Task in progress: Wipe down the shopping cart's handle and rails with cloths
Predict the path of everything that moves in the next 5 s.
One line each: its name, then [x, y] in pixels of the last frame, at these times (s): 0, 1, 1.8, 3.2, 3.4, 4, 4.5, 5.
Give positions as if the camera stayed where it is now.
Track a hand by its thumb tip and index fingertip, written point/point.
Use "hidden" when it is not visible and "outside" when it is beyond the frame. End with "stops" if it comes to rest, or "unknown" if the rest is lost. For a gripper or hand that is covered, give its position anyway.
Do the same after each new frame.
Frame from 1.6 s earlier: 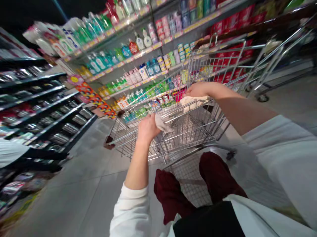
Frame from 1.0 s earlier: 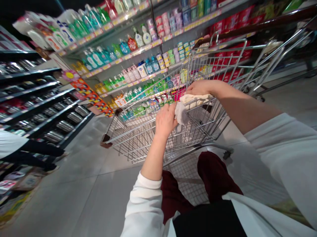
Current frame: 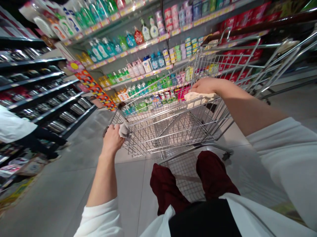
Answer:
grey cloth: [124, 131] hidden [166, 122] [173, 124] stops
cream spotted cloth: [199, 97] [204, 97] [199, 97] [188, 99] [200, 94] [232, 77] [182, 101] [207, 90]
right hand: [192, 93]/[193, 95] [188, 94]/[190, 96] [189, 90]/[193, 93] [174, 102]/[172, 97] [190, 96]/[188, 91] [231, 78]/[229, 78] [174, 105]/[172, 101] [202, 92]/[203, 95]

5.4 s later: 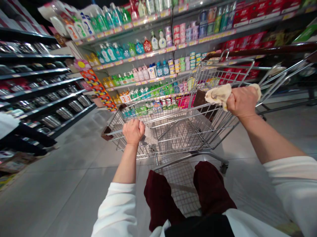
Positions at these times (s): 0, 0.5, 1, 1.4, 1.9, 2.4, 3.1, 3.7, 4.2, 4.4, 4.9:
grey cloth: [149, 136] [124, 139] [128, 137] [149, 131] [160, 134] [134, 138] [129, 137] [149, 132] [153, 135] [140, 140] [148, 137]
cream spotted cloth: [229, 95] [229, 93] [228, 95] [182, 110] [181, 110] [214, 100] [229, 95] [182, 110] [190, 109] [209, 103] [206, 104]
left hand: [141, 122]/[140, 126] [117, 130]/[118, 133] [119, 128]/[121, 132] [160, 115]/[160, 117] [157, 117]/[156, 120] [127, 127]/[128, 131] [120, 129]/[121, 133] [162, 116]/[163, 118] [143, 123]/[143, 126] [130, 127]/[130, 131] [134, 125]/[137, 127]
right hand: [227, 97]/[231, 98] [228, 97]/[228, 98] [223, 95]/[222, 98] [175, 110]/[176, 113] [174, 112]/[175, 115] [211, 102]/[212, 106] [225, 97]/[225, 99] [173, 114]/[174, 116] [187, 110]/[189, 114] [205, 104]/[208, 108] [200, 104]/[201, 107]

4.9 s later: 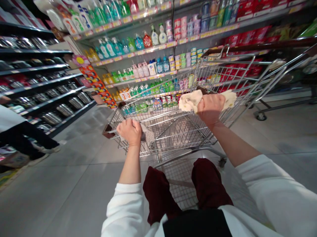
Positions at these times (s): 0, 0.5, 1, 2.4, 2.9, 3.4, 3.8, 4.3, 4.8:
grey cloth: [147, 134] [169, 130] [168, 130] [167, 125] [167, 130] stops
cream spotted cloth: [205, 101] [179, 108] [178, 108] [179, 131] [188, 118] [183, 136] [211, 101] [193, 131] [221, 98]
left hand: [133, 122]/[136, 124] [160, 113]/[160, 116] [160, 114]/[159, 116] [159, 114]/[159, 117] stops
right hand: [199, 101]/[200, 105] [170, 111]/[171, 114] [167, 111]/[169, 105] [182, 136]/[174, 131] [184, 126]/[177, 122] [186, 141]/[178, 139] [205, 115]/[197, 105] [194, 139]/[186, 133] [211, 112]/[204, 103]

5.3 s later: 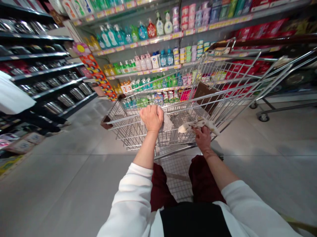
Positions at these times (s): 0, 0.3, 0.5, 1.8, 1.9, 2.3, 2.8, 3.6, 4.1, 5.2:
cream spotted cloth: [199, 125] [198, 124] [216, 105] [223, 108] [212, 121] [210, 123] [235, 102] [259, 89] [217, 124] [221, 122]
right hand: [198, 133]/[192, 129] [200, 132]/[193, 126] [214, 118]/[208, 109] [215, 121]/[211, 114] [209, 130]/[205, 124] [212, 131]/[207, 124] [225, 114]/[223, 107] [242, 107]/[242, 97] [216, 133]/[213, 127] [217, 134]/[215, 127]

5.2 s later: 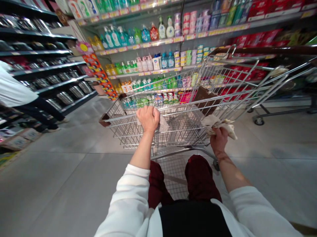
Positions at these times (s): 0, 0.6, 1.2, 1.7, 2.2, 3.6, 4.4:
cream spotted cloth: [218, 124] [256, 103] [240, 110] [209, 123] [211, 112] hidden [180, 109]
right hand: [213, 135]/[212, 129] [239, 115]/[242, 111] [227, 122]/[228, 117] [201, 129]/[199, 130] [198, 123]/[197, 118] unknown

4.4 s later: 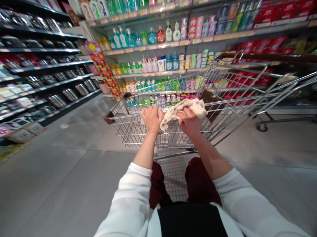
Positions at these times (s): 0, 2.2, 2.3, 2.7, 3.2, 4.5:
grey cloth: [163, 121] [161, 142] [164, 136] [152, 111] [156, 134] [142, 110]
cream spotted cloth: [184, 110] [191, 113] stops
left hand: [159, 109]/[159, 113] [174, 134]/[174, 130] [172, 133]/[173, 129] [165, 114]/[161, 108] [165, 137]/[167, 134] [128, 95]/[129, 96]
right hand: [181, 119]/[175, 115] [186, 106]/[185, 108] [186, 106]/[185, 108] [185, 105]/[184, 107] stops

